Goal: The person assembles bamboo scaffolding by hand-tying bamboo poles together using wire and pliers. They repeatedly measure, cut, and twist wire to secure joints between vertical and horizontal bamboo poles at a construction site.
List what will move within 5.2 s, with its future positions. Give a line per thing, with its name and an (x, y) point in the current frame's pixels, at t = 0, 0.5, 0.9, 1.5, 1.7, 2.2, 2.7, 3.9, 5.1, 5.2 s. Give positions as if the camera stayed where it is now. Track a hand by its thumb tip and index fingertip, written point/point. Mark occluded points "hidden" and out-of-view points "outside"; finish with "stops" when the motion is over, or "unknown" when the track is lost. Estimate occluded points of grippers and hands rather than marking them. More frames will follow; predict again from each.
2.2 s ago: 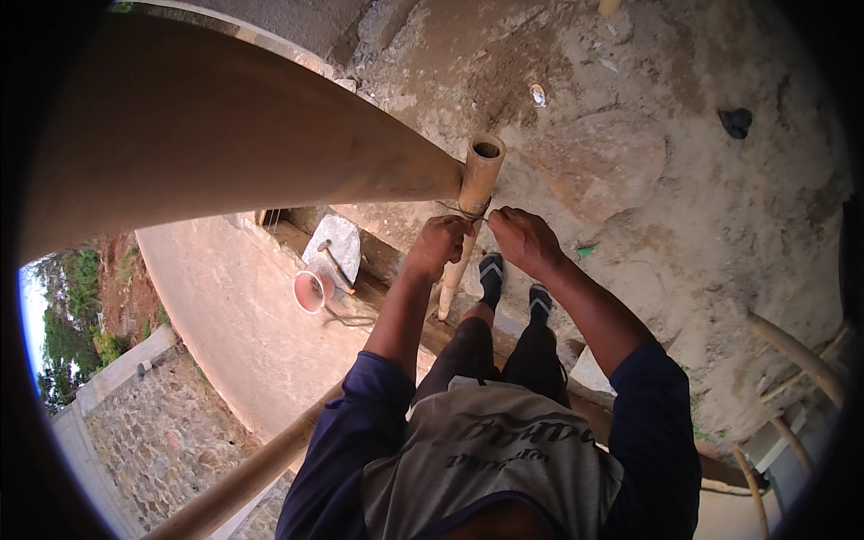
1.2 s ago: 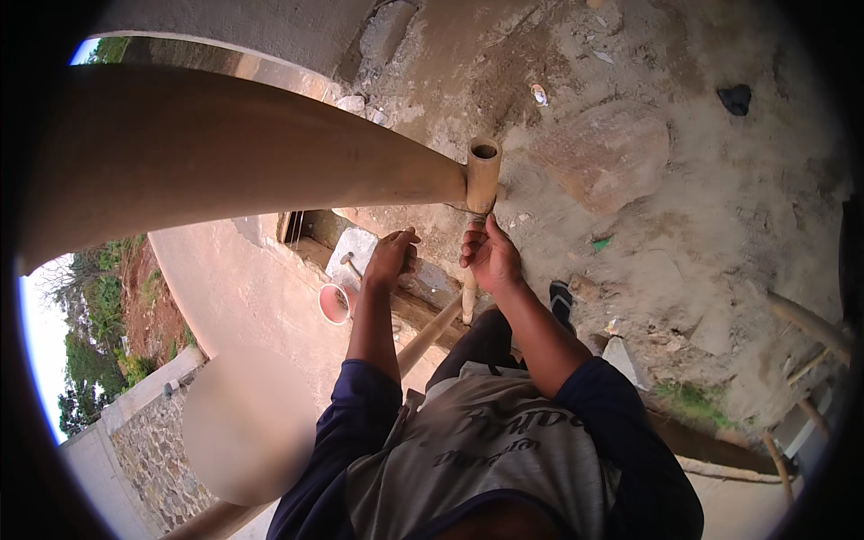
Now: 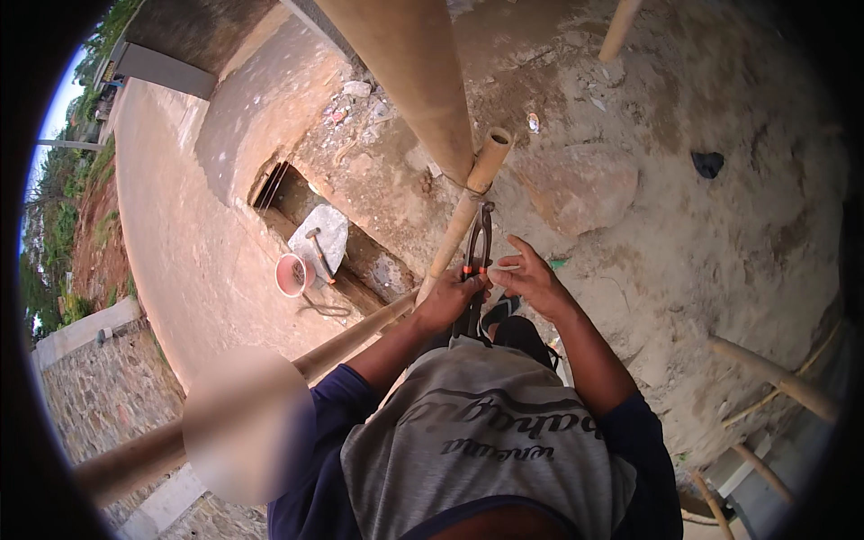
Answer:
long steel pincer pliers: (477, 267) (498, 266) (496, 249) (496, 249) (500, 243) (508, 235) (476, 246) (479, 245) (480, 238) (477, 238)
left hand: (485, 277)/(489, 279) (456, 205)/(456, 209) (475, 200)/(475, 197) (475, 206)/(478, 219) (498, 223)/(510, 245) (516, 235)/(513, 243) (492, 252)/(475, 236) (490, 242)/(490, 246) (492, 238)/(487, 249) (492, 235)/(487, 245)
right hand: (496, 275)/(510, 244) (494, 287)/(492, 276) (490, 273)/(494, 246) (486, 250)/(483, 255) (493, 251)/(485, 256) (515, 267)/(520, 257) (461, 261)/(466, 250) (473, 262)/(486, 246) (463, 276)/(477, 255) (463, 269)/(478, 250)

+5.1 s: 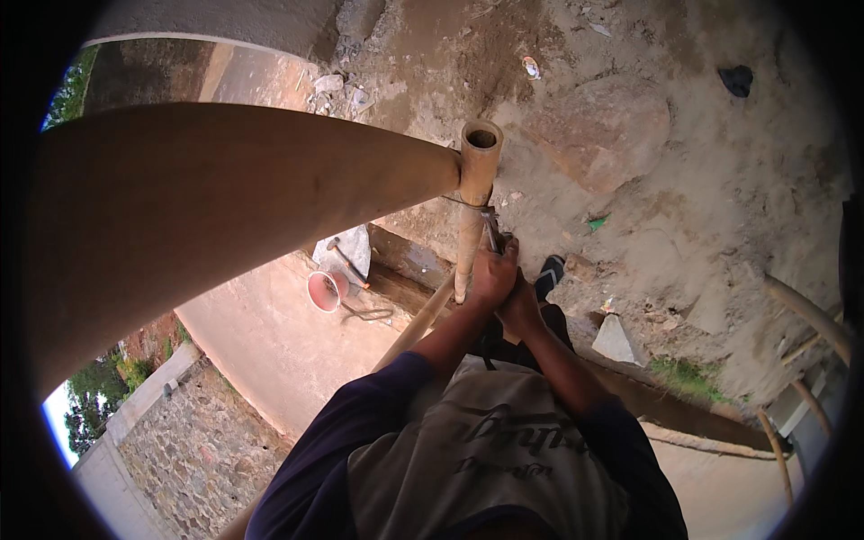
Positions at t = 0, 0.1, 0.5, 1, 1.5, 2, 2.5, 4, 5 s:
long steel pincer pliers: (497, 244) (494, 245) (502, 242) (522, 253) (526, 244) (513, 246) (514, 260) (514, 339) (516, 243)
left hand: (512, 243)/(509, 254) (511, 238)/(508, 249) (523, 236)/(514, 238) (520, 220)/(527, 237) (528, 222)/(530, 240) (518, 228)/(524, 249) (514, 248)/(507, 240) (502, 350)/(485, 324) (450, 450)/(449, 449)
right hand: (487, 296)/(498, 267) (486, 286)/(498, 259) (502, 280)/(505, 260) (535, 303)/(544, 280) (549, 293)/(549, 284) (531, 293)/(525, 284) (518, 309)/(511, 279) (547, 369)/(539, 352) (506, 254)/(508, 258)

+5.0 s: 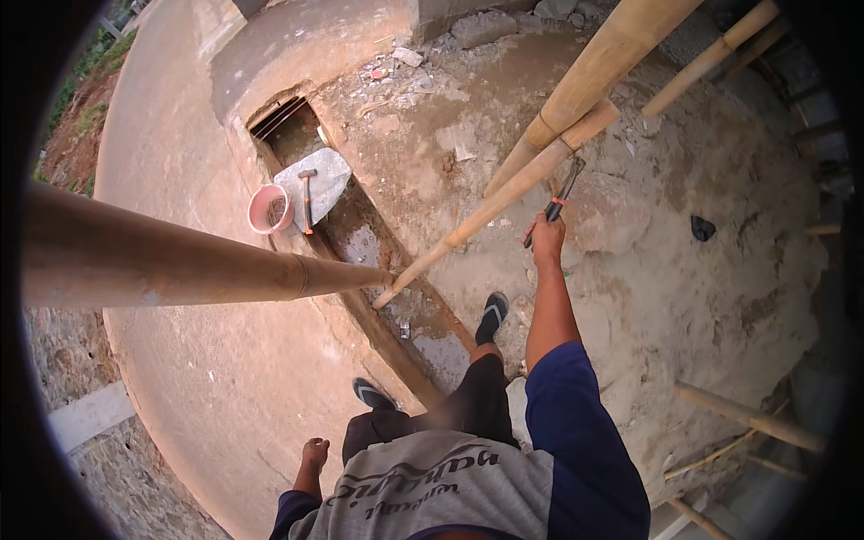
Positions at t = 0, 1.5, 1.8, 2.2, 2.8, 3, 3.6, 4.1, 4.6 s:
long steel pincer pliers: (556, 204) (213, 413) (231, 394) (235, 379) (178, 322) (155, 361) (162, 415) (234, 468) (266, 490)
folded bundle of tie wire: (289, 261) (289, 261) (289, 261) (290, 259) (170, 323) (149, 364) (165, 420) (265, 461) (290, 498)
left hand: (328, 442)/(323, 442) (215, 404)/(219, 408) (235, 387)/(236, 392) (240, 376)/(242, 379) (179, 333)/(179, 316) (152, 379)/(171, 370) (168, 431)/(179, 427) (246, 479)/(254, 480) (284, 505)/(288, 494)
right hand: (544, 210)/(540, 216) (316, 353)/(327, 351) (323, 299)/(334, 292) (320, 273)/(328, 267) (190, 316)/(194, 313) (160, 338)/(166, 330) (187, 422)/(188, 415) (301, 490)/(307, 486) (343, 504)/(351, 502)

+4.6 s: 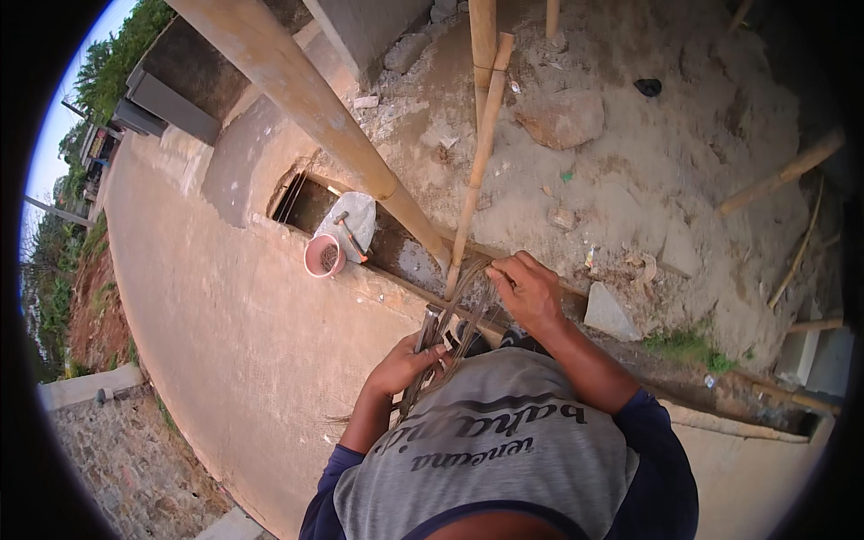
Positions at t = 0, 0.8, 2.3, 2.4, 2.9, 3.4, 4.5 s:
long steel pincer pliers: (423, 348) (430, 221) (444, 232) (443, 233) (433, 236) (423, 235) (407, 290)
folded bundle of tie wire: (448, 324) (449, 198) (444, 181) (441, 180) (428, 191) (404, 181) (369, 280)
left hand: (445, 346)/(445, 351) (452, 223)/(453, 233) (465, 240)/(463, 243) (464, 239)/(461, 241) (453, 238)/(448, 236) (455, 244)/(440, 235) (421, 305)/(419, 291)
right hand: (493, 275)/(497, 264) (498, 156)/(493, 148) (494, 155)/(491, 145) (490, 155)/(487, 146) (479, 160)/(474, 147) (464, 142)/(460, 138) (493, 47)/(498, 49)

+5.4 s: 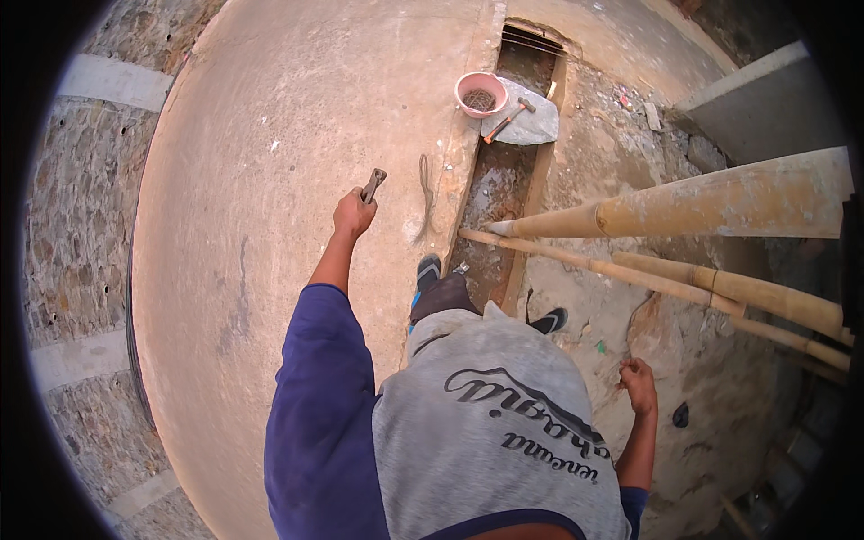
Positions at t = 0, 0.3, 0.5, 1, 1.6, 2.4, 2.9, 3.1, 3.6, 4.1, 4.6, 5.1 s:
long steel pincer pliers: (367, 194) (458, 238) (602, 329) (645, 479) (639, 468) stops
folded bundle of tie wire: (425, 196) (460, 214) (460, 214) (460, 214) hidden hidden hidden hidden hidden hidden hidden hidden
long length of tie wire: (624, 367) (652, 305) (654, 306) (626, 289) (566, 255) (510, 270) (544, 270) (556, 271) (548, 274) (550, 281) (548, 282) (555, 270)
left hand: (375, 202)/(364, 200) (479, 245)/(465, 241) (612, 348)/(604, 332) (618, 489)/(633, 465) (552, 253)/(539, 250) (483, 271)/(476, 277) (533, 279)/(524, 276) (528, 263)/(520, 268) (528, 285)/(520, 294) (535, 293)/(530, 304) (536, 292)/(529, 304) (555, 277)/(547, 287)
right hand: (624, 361)/(622, 367) (642, 325)/(643, 336) (652, 312)/(661, 320) (598, 276)/(603, 288) (582, 269)/(583, 262) (545, 284)/(554, 281) (562, 285)/(571, 258) (606, 269)/(637, 233) (592, 260)/(604, 227) (577, 269)/(593, 227) (577, 270)/(597, 227) (565, 269)/(576, 236)

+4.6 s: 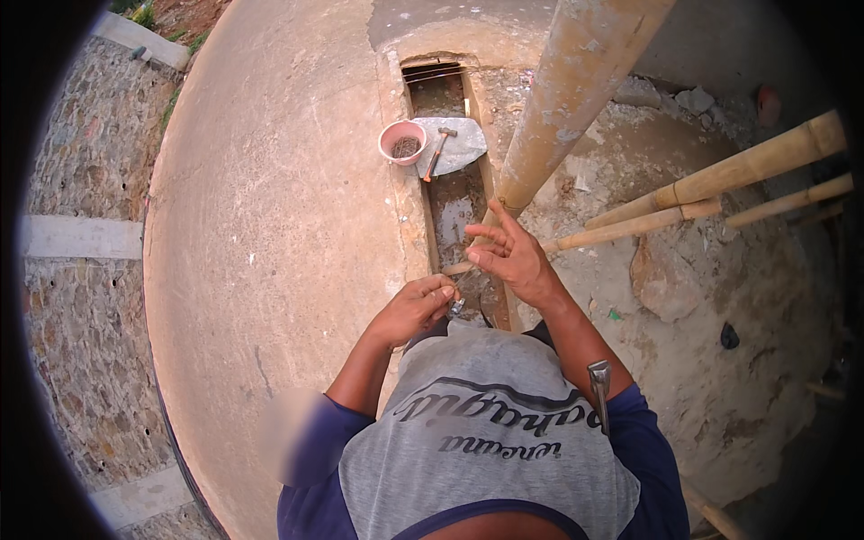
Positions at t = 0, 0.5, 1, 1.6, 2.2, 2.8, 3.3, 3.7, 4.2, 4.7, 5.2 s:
long length of tie wire: (462, 274) (460, 261) (456, 267) (448, 271) (490, 246) (473, 256) (412, 225) (476, 262) (488, 259) (487, 199) (403, 158)
left hand: (453, 287)/(457, 300) (459, 266)/(461, 278) (450, 264)/(447, 278) (430, 254)/(425, 260) (442, 258)/(437, 264) (412, 264)/(403, 269) (376, 238)/(368, 244) (384, 266)/(375, 268) (392, 264)/(387, 264) (381, 255)/(381, 262) (439, 216)/(447, 218)
right hand: (476, 252)/(492, 207) (466, 256)/(471, 224) (476, 263)/(464, 255) (488, 291)/(491, 292) (544, 245)/(546, 243) (557, 254)/(556, 254) (554, 286)/(553, 295) (621, 253)/(618, 261) (631, 260)/(627, 266) (616, 250)/(610, 259) (460, 251)/(460, 247)

